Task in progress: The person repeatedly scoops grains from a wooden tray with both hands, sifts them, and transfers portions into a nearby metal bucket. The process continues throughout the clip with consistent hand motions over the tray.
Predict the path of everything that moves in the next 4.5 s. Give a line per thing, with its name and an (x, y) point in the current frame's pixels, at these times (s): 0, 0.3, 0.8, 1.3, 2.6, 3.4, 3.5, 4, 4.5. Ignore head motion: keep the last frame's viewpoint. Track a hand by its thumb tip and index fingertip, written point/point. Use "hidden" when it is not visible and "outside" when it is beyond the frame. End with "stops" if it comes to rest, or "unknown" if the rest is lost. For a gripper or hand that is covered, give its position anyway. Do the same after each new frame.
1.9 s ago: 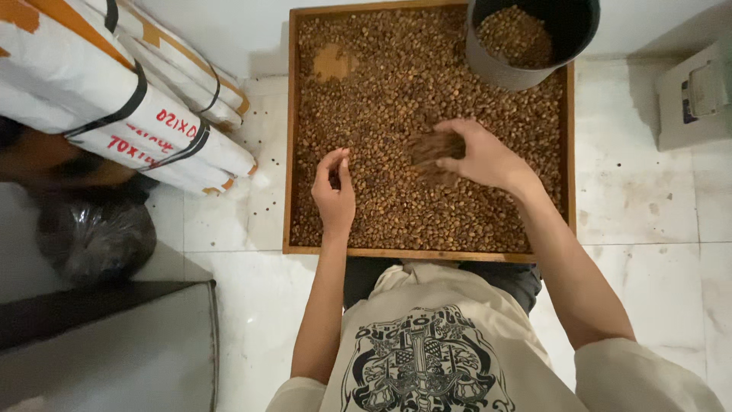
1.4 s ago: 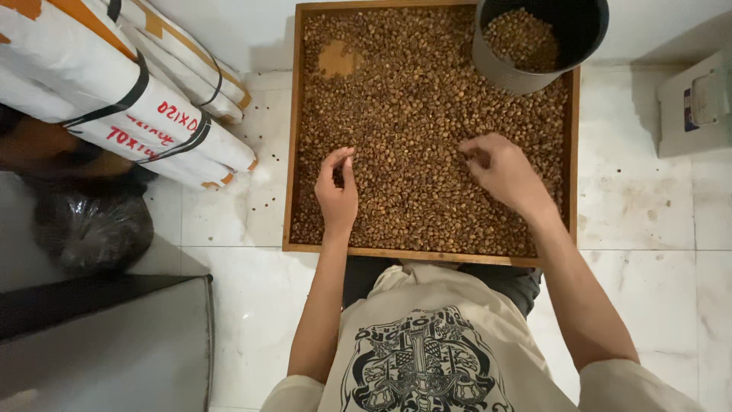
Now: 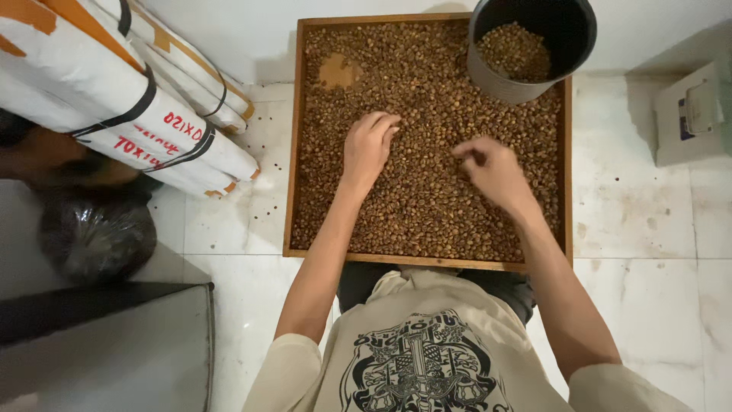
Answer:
left hand: (394, 125)/(398, 117) (388, 140)/(384, 135) (375, 155)/(373, 149) (364, 145)/(363, 139) (388, 143)/(393, 127) (345, 152)/(350, 136) (348, 152)/(353, 135) (353, 157)/(364, 140) (349, 162)/(361, 150)
right hand: (467, 159)/(454, 151) (460, 106)/(461, 99) (454, 123)/(457, 120) (491, 157)/(482, 154) (484, 156)/(486, 133) (440, 143)/(435, 117) (454, 146)/(451, 123) (403, 161)/(396, 145) (395, 162)/(386, 141)

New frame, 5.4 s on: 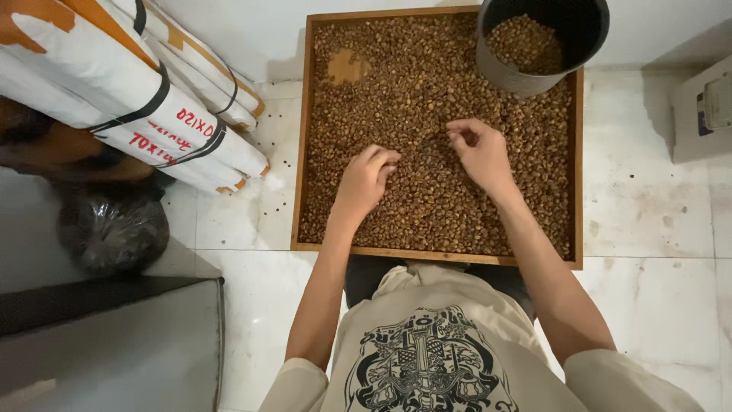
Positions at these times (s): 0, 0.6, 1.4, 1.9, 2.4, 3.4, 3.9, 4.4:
left hand: (392, 165)/(399, 158) (382, 160)/(391, 155) (393, 158)/(388, 136) (365, 146)/(365, 135) (352, 150)/(351, 143) (361, 153)/(363, 144) (395, 145)/(409, 133) (400, 152)/(409, 146)
right hand: (455, 135)/(449, 126) (431, 112)/(432, 108) (549, 75)/(509, 63) (526, 134)/(531, 106) (463, 137)/(460, 114) (469, 162)/(464, 152) (478, 165)/(469, 154) (456, 135)/(446, 127)

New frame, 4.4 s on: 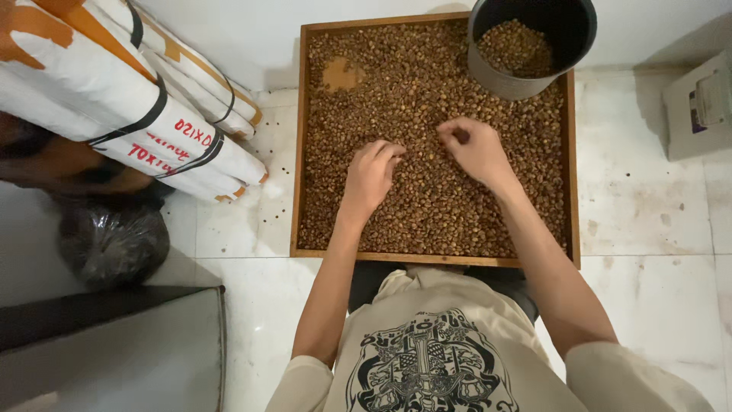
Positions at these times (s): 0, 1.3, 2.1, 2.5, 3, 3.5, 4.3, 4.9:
brown coffee beans: (432, 154) (426, 152) (433, 155) (433, 155) (446, 127) (436, 152) (433, 156) (429, 152)
left hand: (395, 156)/(403, 150) (376, 156)/(385, 152) (401, 162)/(396, 144) (375, 133)/(370, 121) (438, 106)/(447, 94) (378, 133)/(390, 117) (356, 148)/(368, 131) (357, 154)/(367, 136)
right hand: (449, 138)/(439, 130) (405, 111)/(404, 107) (492, 132)/(470, 129) (588, 35)/(578, 29) (531, 142)/(526, 140) (501, 138)/(507, 116) (464, 141)/(462, 119) (434, 166)/(424, 148)

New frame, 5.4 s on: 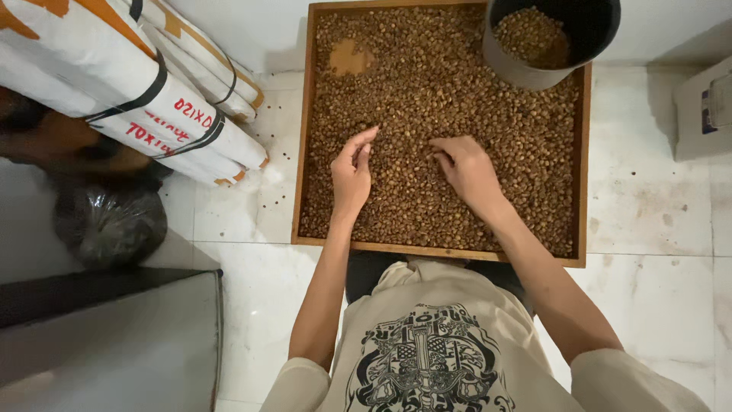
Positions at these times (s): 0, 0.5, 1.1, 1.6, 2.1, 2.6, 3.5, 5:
left hand: (364, 145)/(375, 129) (364, 146)/(378, 130) (421, 148)/(432, 126) (376, 161)/(387, 153) (400, 180)/(412, 215) (393, 105)/(421, 116) (331, 156)/(353, 152) (381, 173)/(386, 158)
right hand: (439, 156)/(432, 142) (408, 172)/(401, 156) (438, 158)/(429, 149) (574, 47)/(555, 21) (549, 135)/(529, 123) (478, 184)/(493, 149) (453, 140)/(457, 121) (450, 161)/(441, 147)

